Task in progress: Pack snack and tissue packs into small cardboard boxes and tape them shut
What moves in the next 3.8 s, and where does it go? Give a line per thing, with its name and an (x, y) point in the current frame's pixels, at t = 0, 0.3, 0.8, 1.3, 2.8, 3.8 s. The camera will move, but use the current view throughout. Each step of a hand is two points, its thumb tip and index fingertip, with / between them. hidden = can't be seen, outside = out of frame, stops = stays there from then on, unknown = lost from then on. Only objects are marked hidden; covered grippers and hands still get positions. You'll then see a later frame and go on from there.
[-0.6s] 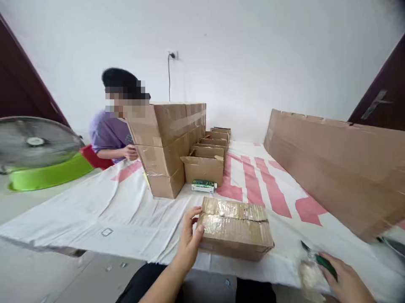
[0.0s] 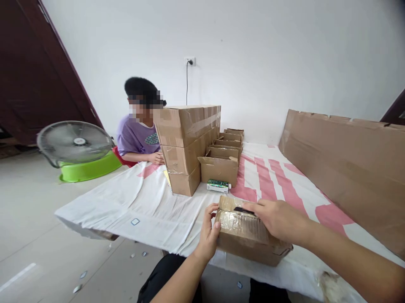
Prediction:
green-handled knife: (248, 211) (242, 213) (271, 221) hidden (334, 244) (337, 264)
right hand: (262, 213)/(242, 207) (251, 213)/(235, 213) (292, 220)/(269, 222) unknown

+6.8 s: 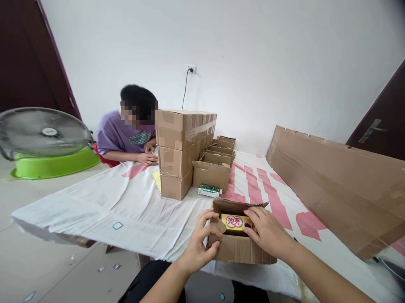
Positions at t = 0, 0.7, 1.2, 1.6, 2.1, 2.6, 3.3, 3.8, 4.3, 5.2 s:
small taped cardboard box: (241, 233) (249, 236) (251, 236) (251, 237) (251, 245) (246, 238) (286, 271) stops
yellow snack box: (237, 223) (242, 225) (246, 226) (244, 226) (242, 223) (269, 221) (271, 175) (282, 297) (240, 250) (240, 252)
left hand: (219, 240)/(221, 238) (221, 247)/(214, 204) (222, 246)/(218, 207) (222, 248)/(218, 207) (222, 247)/(217, 207) (215, 227)/(209, 201) (258, 178)/(245, 162) outside/(253, 274) (222, 257)/(217, 236) (224, 260)/(220, 240)
right hand: (246, 226)/(244, 212) (254, 230)/(248, 217) (255, 233)/(240, 216) (247, 228)/(236, 215) (247, 220)/(241, 205) (270, 220)/(269, 204) (269, 179)/(268, 167) (280, 300)/(272, 256) (244, 261)/(244, 241) (245, 259)/(248, 246)

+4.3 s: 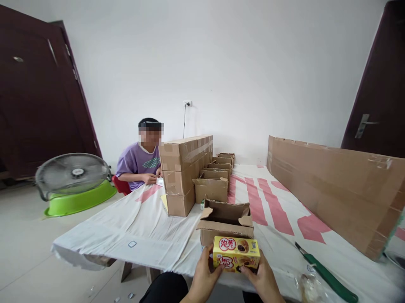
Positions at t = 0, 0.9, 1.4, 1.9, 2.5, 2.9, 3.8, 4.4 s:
small taped cardboard box: (226, 224) (226, 224) (216, 217) (208, 207) (207, 208) (201, 205) (212, 213) (210, 214)
left hand: (222, 264)/(217, 245) (223, 266)/(219, 248) (204, 220)/(207, 213) (207, 211)/(204, 204) (206, 211)/(203, 203) (194, 209)/(205, 217) (211, 222)/(213, 212) (211, 221)/(212, 213)
right hand: (242, 266)/(243, 247) (244, 265)/(248, 253) (244, 264)/(249, 254) (244, 266)/(249, 255) (246, 266)/(255, 249) (250, 264)/(256, 247) (234, 227)/(235, 223) (233, 220)/(234, 216)

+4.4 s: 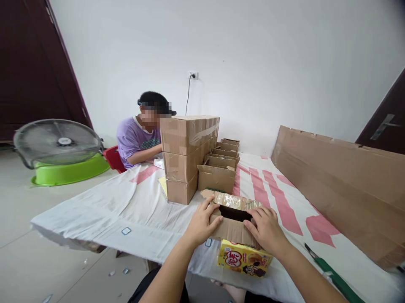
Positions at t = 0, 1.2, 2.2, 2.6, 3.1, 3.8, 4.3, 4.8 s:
small taped cardboard box: (234, 221) (236, 221) (239, 219) (240, 218) (240, 213) (236, 209) (214, 199) (224, 181)
yellow snack box: (245, 258) (245, 258) (245, 258) (245, 258) (245, 258) (245, 258) (245, 258) (245, 248)
left hand: (220, 216)/(220, 207) (221, 217)/(221, 208) (222, 216)/(223, 213) (222, 216)/(223, 209) (221, 216)/(218, 198) (214, 212)/(209, 204) (210, 210)/(207, 200) (228, 260)/(229, 235)
right hand: (246, 219)/(245, 213) (233, 204)/(230, 203) (321, 276)/(313, 270) (271, 214)/(272, 214) (247, 191)/(244, 187) (261, 213)/(260, 220) (259, 208)/(254, 212) (267, 263)/(267, 248)

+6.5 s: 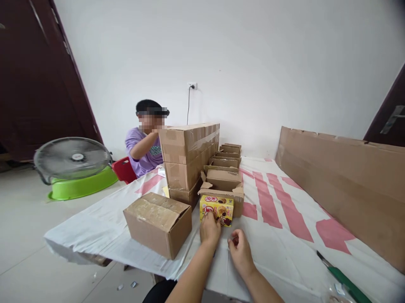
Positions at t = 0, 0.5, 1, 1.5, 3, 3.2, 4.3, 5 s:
green-handled knife: (343, 279) (343, 279) (343, 279) (343, 279) (343, 279) (343, 279) (342, 277) (252, 226)
small taped cardboard box: (158, 224) (158, 224) (158, 224) (158, 224) (158, 224) (161, 223) (262, 259) (263, 259)
left hand: (218, 220)/(216, 216) (225, 236)/(234, 229) (228, 234)/(232, 230) (228, 230)/(226, 227) (187, 235)/(188, 228) (140, 202)/(136, 196) (227, 243)/(224, 230) (224, 248)/(228, 237)
right hand: (229, 239)/(232, 236) (228, 238)/(229, 239) (230, 236)/(231, 239) (235, 230)/(234, 232) unknown

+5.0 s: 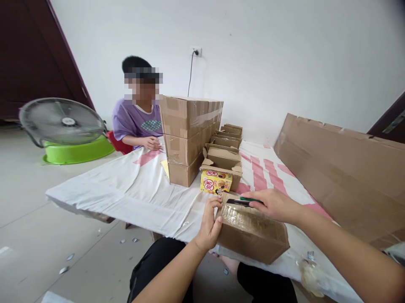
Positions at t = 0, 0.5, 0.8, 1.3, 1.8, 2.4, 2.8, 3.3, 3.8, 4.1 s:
green-handled knife: (248, 201) (250, 204) (255, 209) (306, 232) (325, 251) (309, 245) hidden hidden hidden hidden
right hand: (251, 203)/(240, 198) (254, 207)/(243, 206) (263, 213)/(252, 210) (311, 234)/(295, 228) (322, 252)/(317, 243) (303, 230)/(299, 224) (244, 215)/(242, 214) (242, 213)/(243, 215) (240, 210)/(240, 213) (244, 214)/(242, 216)

